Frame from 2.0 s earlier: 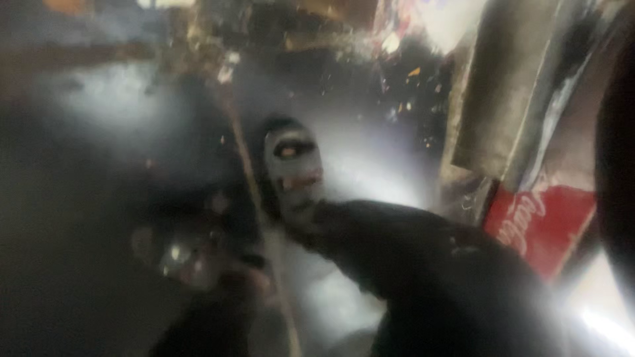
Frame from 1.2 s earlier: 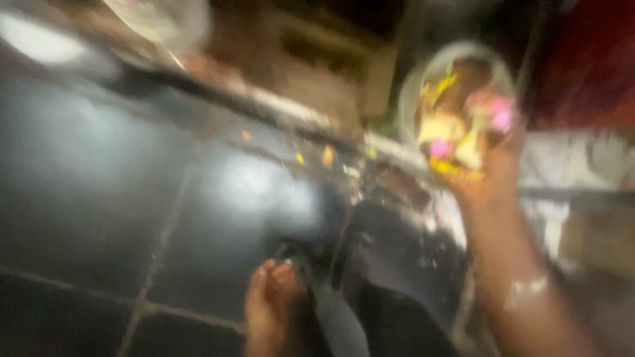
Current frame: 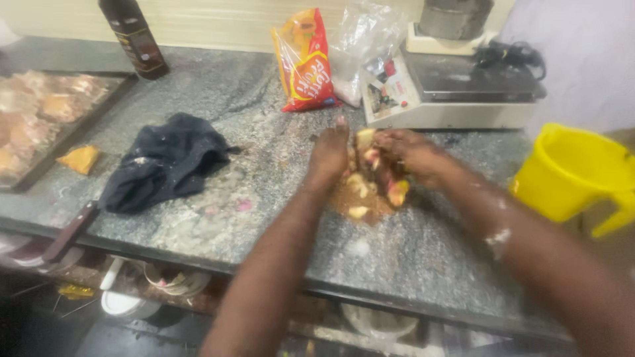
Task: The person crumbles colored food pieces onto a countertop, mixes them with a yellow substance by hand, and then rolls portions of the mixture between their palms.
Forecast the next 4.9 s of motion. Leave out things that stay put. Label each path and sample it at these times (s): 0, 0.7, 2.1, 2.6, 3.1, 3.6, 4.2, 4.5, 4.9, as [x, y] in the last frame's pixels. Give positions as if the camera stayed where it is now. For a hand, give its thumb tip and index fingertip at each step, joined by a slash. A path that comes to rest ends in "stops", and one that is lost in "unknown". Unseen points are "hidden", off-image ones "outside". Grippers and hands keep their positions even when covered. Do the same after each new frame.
handful of colored cake scraps: [375, 171] [338, 154] [349, 158] stops
yellow-frosted cake clump: [397, 191] hidden [405, 164] [402, 171] [416, 169] [403, 173] [416, 178] [418, 178] [448, 158]
long pale cake strip: [365, 139] [345, 137] stops
left hand: [339, 121]/[338, 134] [322, 161]/[312, 130] [322, 157]/[313, 145] stops
right hand: [384, 136]/[377, 137] [353, 164]/[358, 146] [408, 209]/[408, 198] [396, 203]/[400, 150] [417, 175]/[424, 159] [399, 204]/[390, 149] [411, 201]/[404, 167] [416, 196]/[408, 168] [452, 149]/[446, 137]

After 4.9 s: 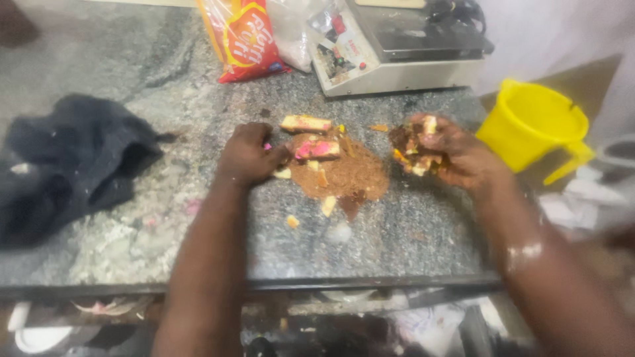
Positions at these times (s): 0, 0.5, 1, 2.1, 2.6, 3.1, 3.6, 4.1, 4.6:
brown crumb mixture: [339, 174] [339, 174] [339, 174] [339, 174] [339, 174] [339, 174] [315, 168] [312, 171] [298, 166]
handful of colored cake scraps: [316, 150] [316, 150] [316, 150] [316, 150] [316, 150] [316, 150] [281, 154] [282, 147] [290, 159]
yellow-frosted cake clump: [417, 146] [336, 232] [252, 336] hidden hidden hidden hidden hidden hidden
left hand: [288, 151]/[270, 137] [184, 280]/[176, 265] outside [223, 349]/[215, 335] [278, 232]/[265, 198] [325, 199]/[326, 142] [271, 135]/[267, 124] [270, 157]/[265, 128] [284, 130]/[285, 137]
right hand: [421, 137]/[413, 124] [346, 234]/[319, 206] [242, 322]/[240, 314] [373, 170]/[327, 175] [484, 104]/[373, 85] [473, 115]/[359, 63] [296, 174]/[295, 140] [326, 126]/[333, 137] [314, 180]/[316, 156]

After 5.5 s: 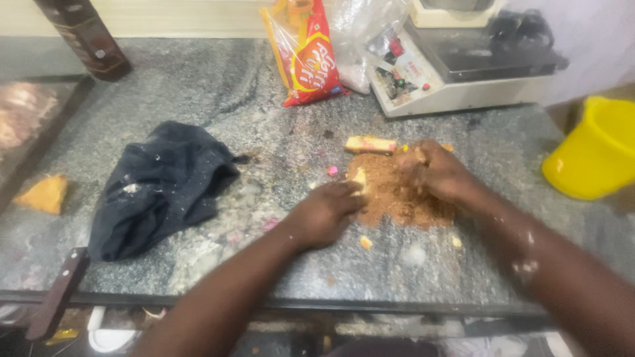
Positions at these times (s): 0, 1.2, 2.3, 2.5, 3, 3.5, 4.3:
brown crumb mixture: [399, 193] [426, 185] [426, 185] [426, 185] [426, 185] [428, 203] [385, 191]
handful of colored cake scraps: [359, 184] [371, 192] [357, 205] [357, 205] [357, 205] [360, 203] [369, 198]
left hand: [366, 213]/[370, 195] [377, 187]/[365, 186] [460, 226]/[517, 191] [456, 229]/[505, 204] [441, 237]/[472, 208] [396, 228]/[396, 211] [361, 166]/[358, 185]
right hand: [401, 156]/[410, 161] [480, 80]/[465, 90] [435, 93]/[432, 95] [438, 93]/[430, 94] [460, 67]/[450, 78] [411, 138]/[422, 121] [371, 226]/[373, 185]

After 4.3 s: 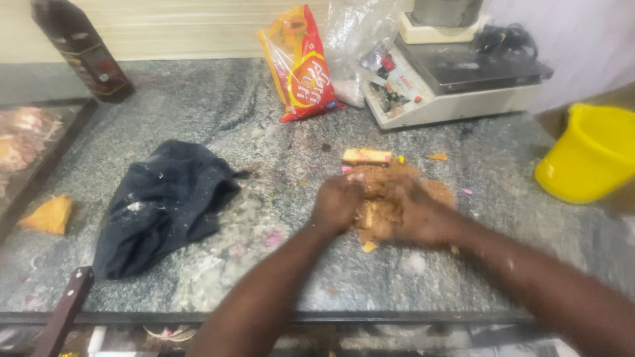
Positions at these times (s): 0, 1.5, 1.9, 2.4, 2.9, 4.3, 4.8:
brown crumb mixture: [385, 201] [421, 212] [399, 197] [384, 189] [381, 196] [388, 200] [397, 204]
left hand: [360, 178]/[358, 196] [375, 183]/[365, 202] [357, 206]/[350, 180] [349, 185]/[337, 163] [332, 175]/[325, 153] [362, 226]/[349, 188] [347, 192]/[339, 171]
right hand: [373, 236]/[373, 196] [406, 198]/[413, 192] [403, 233]/[414, 181] [404, 235]/[408, 179] [410, 228]/[412, 185] [409, 225]/[409, 182] [429, 158]/[427, 163]

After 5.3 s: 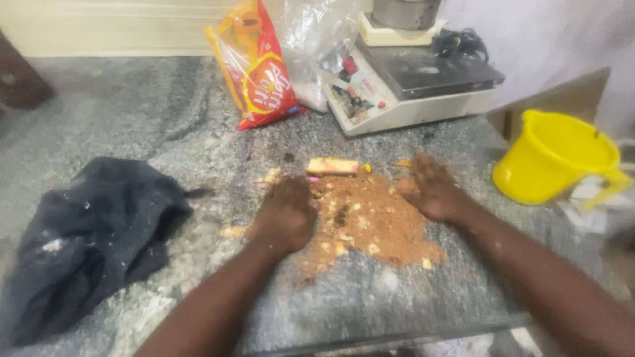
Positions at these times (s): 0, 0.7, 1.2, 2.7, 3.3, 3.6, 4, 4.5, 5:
left hand: [314, 207]/[302, 180] [315, 203]/[304, 178] [311, 203]/[303, 179] [301, 199]/[299, 184] [359, 190]/[348, 158] [357, 159]/[351, 156] [359, 203]/[348, 173] [364, 238]/[348, 192] [331, 243]/[310, 209]
right hand: [398, 191]/[415, 156] [393, 190]/[403, 151] [408, 139]/[402, 162] [398, 159]/[400, 170] [400, 256]/[389, 213] [394, 249]/[387, 210] [366, 265]/[378, 195] [351, 222]/[348, 199] [386, 223]/[381, 186]

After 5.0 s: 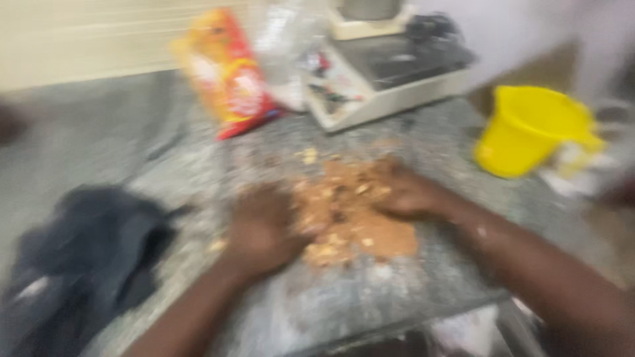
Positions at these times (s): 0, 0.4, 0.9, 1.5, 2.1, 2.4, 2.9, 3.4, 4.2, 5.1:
brown crumb mixture: [347, 213] [360, 204] [346, 227] [368, 221] [355, 209] [346, 219] [349, 219] [351, 215] [349, 218] [345, 205]
left hand: [313, 237]/[288, 206] [305, 216]/[297, 179] [315, 176]/[319, 168] [330, 197]/[327, 199] [309, 192]/[304, 176] [266, 168]/[243, 156] [340, 250]/[330, 200] [324, 172]/[318, 173] [341, 241]/[316, 200] [379, 234]/[336, 174]
right hand: [368, 209]/[359, 174] [319, 230]/[312, 211] [331, 197]/[325, 170] [342, 196]/[327, 181] [351, 179]/[342, 174] [332, 175]/[336, 142] [365, 253]/[342, 190] [348, 164]/[347, 163] [358, 231]/[358, 168] [349, 204]/[348, 163]

